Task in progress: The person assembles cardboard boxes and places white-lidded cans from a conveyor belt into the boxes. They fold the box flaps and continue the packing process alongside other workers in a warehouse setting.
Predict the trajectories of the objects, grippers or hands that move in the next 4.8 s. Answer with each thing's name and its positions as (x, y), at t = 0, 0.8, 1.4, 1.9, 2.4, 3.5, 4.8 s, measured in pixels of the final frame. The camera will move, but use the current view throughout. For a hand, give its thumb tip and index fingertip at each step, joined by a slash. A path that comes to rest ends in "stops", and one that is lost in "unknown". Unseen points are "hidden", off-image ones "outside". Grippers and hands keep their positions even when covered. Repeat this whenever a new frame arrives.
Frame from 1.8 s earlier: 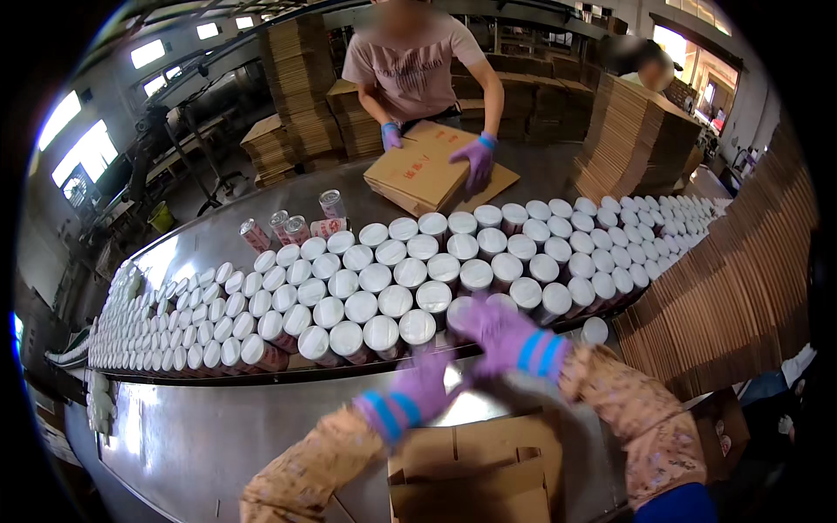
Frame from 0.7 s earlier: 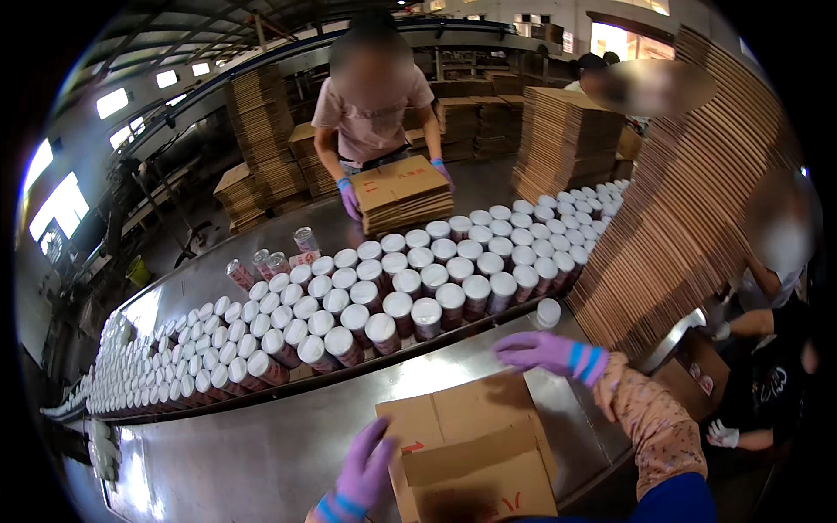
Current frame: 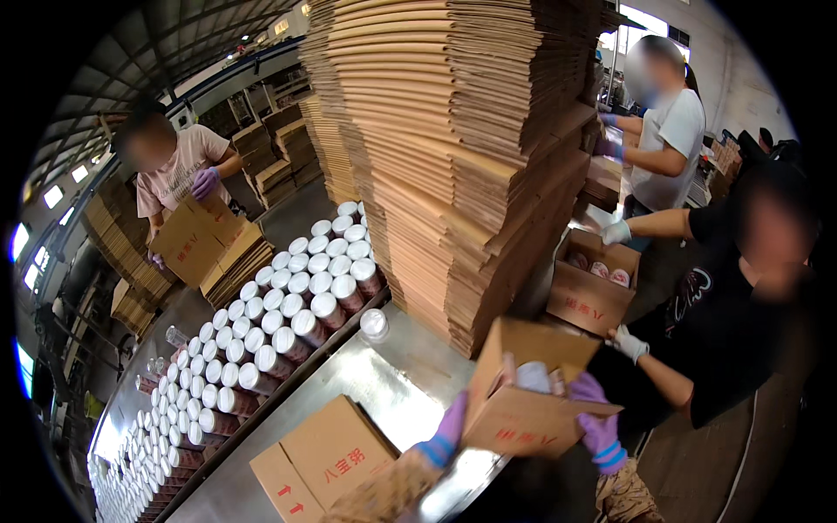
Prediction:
cardboard box with red print: (530, 392) outside outside hidden hidden hidden hidden
cardboard box with red print: (324, 467) (344, 519) (226, 495) (299, 522) outside outside outside
bunch of white-lidded cans: hidden hidden hidden hidden (209, 425) outside hidden
left hand: (461, 395)/(478, 400) (356, 510)/(344, 502) outside outside outside outside/(266, 500) outside
right hand: (580, 417)/(576, 387) (371, 500)/(378, 449) (242, 505)/(254, 501) (291, 522)/(275, 488) outside outside/(276, 513) outside

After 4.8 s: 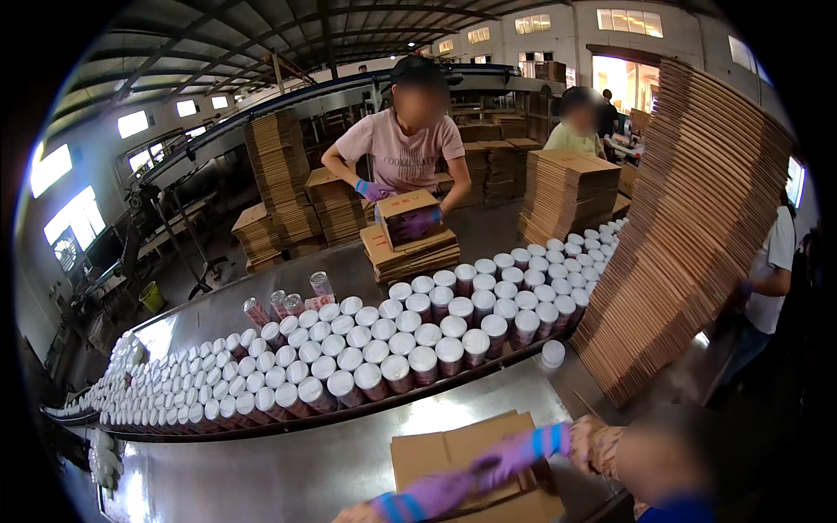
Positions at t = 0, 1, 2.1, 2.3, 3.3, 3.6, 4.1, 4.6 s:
cardboard box with red print: (484, 503) (688, 402) (682, 412) stops
cardboard box with red print: (445, 447) (445, 447) (474, 405) (473, 466) (468, 516) outside stops
bunch of white-lidded cans: hidden hidden hidden hidden (380, 374) (389, 375) (395, 478) hidden
bunch of white-lidded cans: hidden hidden hidden hidden hidden hidden (383, 371) (405, 362)
left hand: (453, 475)/(456, 467) (583, 421)/(579, 397) (424, 492)/(424, 470) outside (476, 489)/(485, 489) (386, 391)/(373, 361) (398, 495)/(406, 471) (410, 391)/(396, 351)
right hand: (487, 474)/(479, 455) (709, 426)/(715, 408) (530, 476)/(546, 468) (481, 493)/(494, 480) (510, 469)/(488, 443) (404, 398)/(393, 356) (424, 495)/(408, 467) (423, 380)/(408, 336)

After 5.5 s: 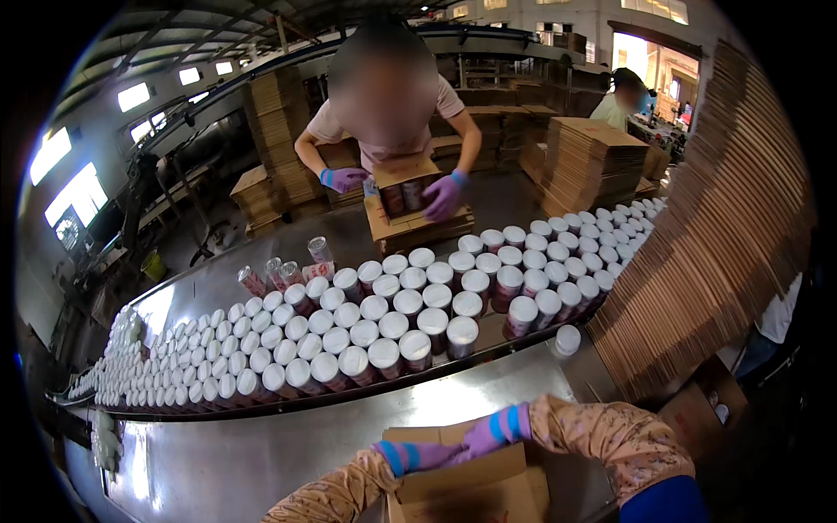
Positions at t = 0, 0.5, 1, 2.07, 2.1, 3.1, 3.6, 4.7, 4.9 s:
cardboard box with red print: (464, 488) outside (675, 435) (690, 449) stops
cardboard box with red print: (425, 435) (425, 435) (425, 435) outside (530, 522) (432, 501) outside outside outside
bunch of white-lidded cans: hidden hidden (656, 429) (718, 466) stops
left hand: (460, 459)/(462, 451) (379, 493)/(389, 493) (618, 445)/(615, 433) outside/(476, 514) outside/(457, 514) (367, 505)/(331, 466) outside (366, 513)/(379, 495) (340, 403)/(318, 361)
right hand: (454, 464)/(466, 459) outside/(482, 503) (661, 484)/(671, 470) (568, 515)/(542, 498) outside/(538, 522) outside/(500, 488) (448, 455)/(436, 418) (369, 521)/(360, 506) (357, 391)/(342, 343)

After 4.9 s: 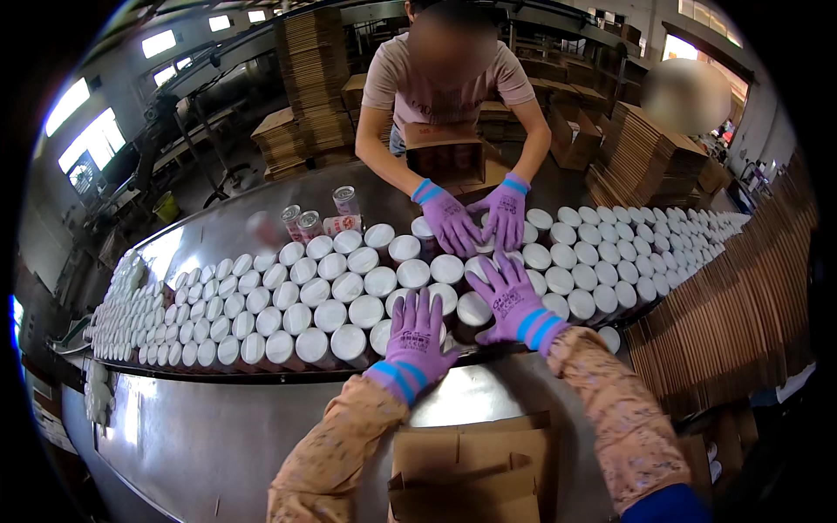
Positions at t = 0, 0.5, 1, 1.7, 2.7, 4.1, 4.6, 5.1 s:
cardboard box with red print: (464, 497) (464, 497) (464, 497) (404, 508) (662, 460) hidden hidden hidden
cardboard box with red print: (464, 445) (464, 445) (464, 445) (464, 445) (464, 445) outside outside outside
bunch of white-lidded cans: (458, 320) (435, 434) outside hidden (703, 468) hidden hidden hidden
left hand: (452, 354)/(436, 308) (417, 476)/(407, 435) (426, 512)/(431, 504) (293, 506)/(310, 498) (655, 473)/(643, 472) outside outside/(243, 509) outside
right hand: (471, 343)/(462, 291) (466, 431)/(448, 387) outside outside/(487, 502) outside/(694, 506) outside outside outside

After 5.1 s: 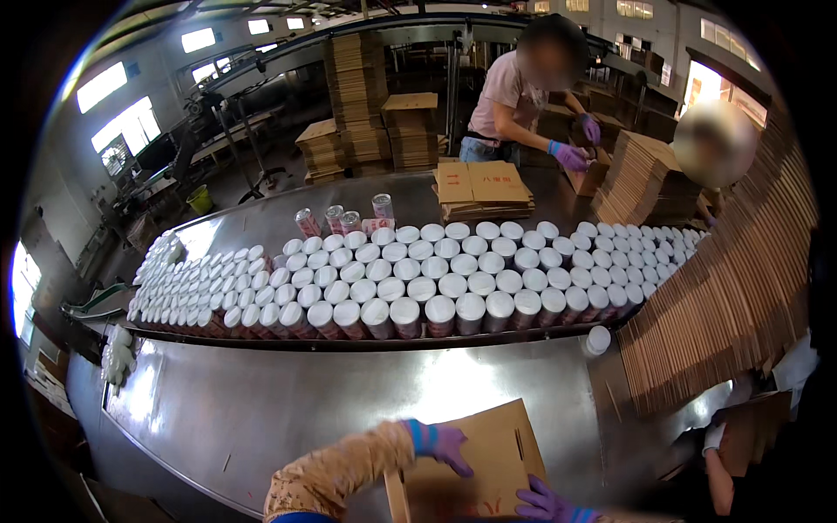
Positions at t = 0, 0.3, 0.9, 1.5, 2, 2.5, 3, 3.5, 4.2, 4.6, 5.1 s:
cardboard box with red print: (464, 490) (458, 467) (449, 455) (449, 455) (449, 455) (441, 492) (649, 478) (688, 456) stops
cardboard box with red print: (494, 431) (494, 431) (494, 431) (494, 431) (494, 431) (494, 431) (494, 431) (431, 441) (500, 473) (428, 466) (420, 479)
bunch of white-lidded cans: (468, 315) (468, 315) (444, 401) hidden hidden hidden hidden hidden hidden hidden hidden
bunch of white-lidded cans: hidden hidden (439, 307) (451, 311) (447, 425) (583, 459) (677, 465) (712, 439) hidden hidden hidden
left hand: (475, 459)/(471, 452) (468, 444)/(485, 418) (431, 421)/(427, 390) (435, 333)/(432, 300) (448, 420)/(447, 415) (334, 429)/(345, 427) (612, 443)/(612, 447) (471, 407)/(458, 376) (456, 485)/(483, 466) (374, 512)/(392, 488) (365, 457)/(361, 426)
right hand: (534, 512)/(525, 498) (486, 341)/(482, 289) (460, 424)/(451, 389) (469, 334)/(474, 290) (451, 439)/(446, 415) (486, 469)/(476, 448) (682, 505)/(687, 488) (682, 477)/(701, 473) (579, 458)/(555, 428) (421, 487)/(455, 482) (456, 499)/(490, 434)

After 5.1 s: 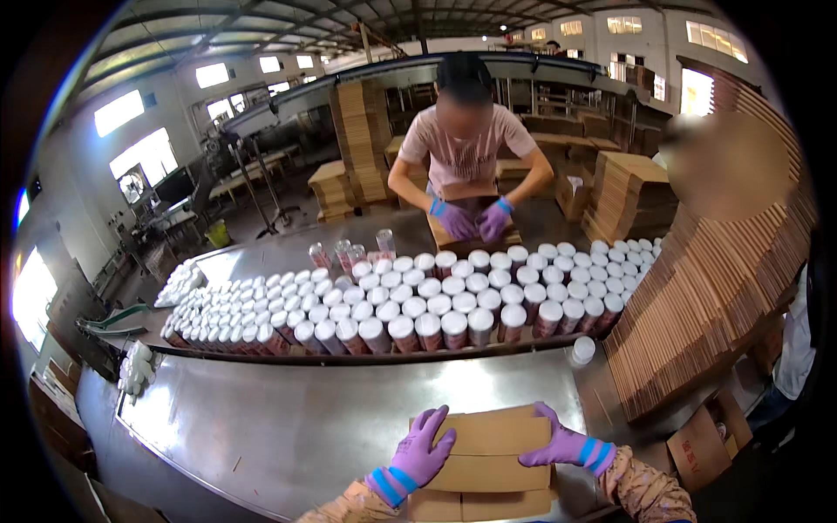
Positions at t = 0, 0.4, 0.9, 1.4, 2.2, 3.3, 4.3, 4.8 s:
cardboard box with red print: (487, 451) (471, 480) (463, 459) (442, 459) (442, 459) (376, 501) (642, 513) hidden
cardboard box with red print: (477, 506) (477, 506) (477, 506) (477, 506) (477, 506) (477, 506) (406, 502) (358, 470)
bunch of white-lidded cans: hidden (473, 327) (463, 339) (443, 414) hidden hidden hidden hidden
bunch of white-lidded cans: hidden hidden hidden (460, 322) (446, 343) hidden hidden hidden
left hand: (448, 428)/(439, 407) (468, 465)/(467, 458) (465, 422)/(473, 399) (423, 422)/(431, 395) (427, 376)/(433, 343) (332, 476)/(348, 480) (439, 501)/(433, 480) (351, 474)/(355, 455)
right hand: (523, 456)/(541, 403) (531, 506)/(523, 484) (458, 354)/(459, 315) (452, 429)/(448, 394) (458, 362)/(452, 329) (409, 518)/(415, 494) (438, 518)/(492, 485) (330, 504)/(348, 487)

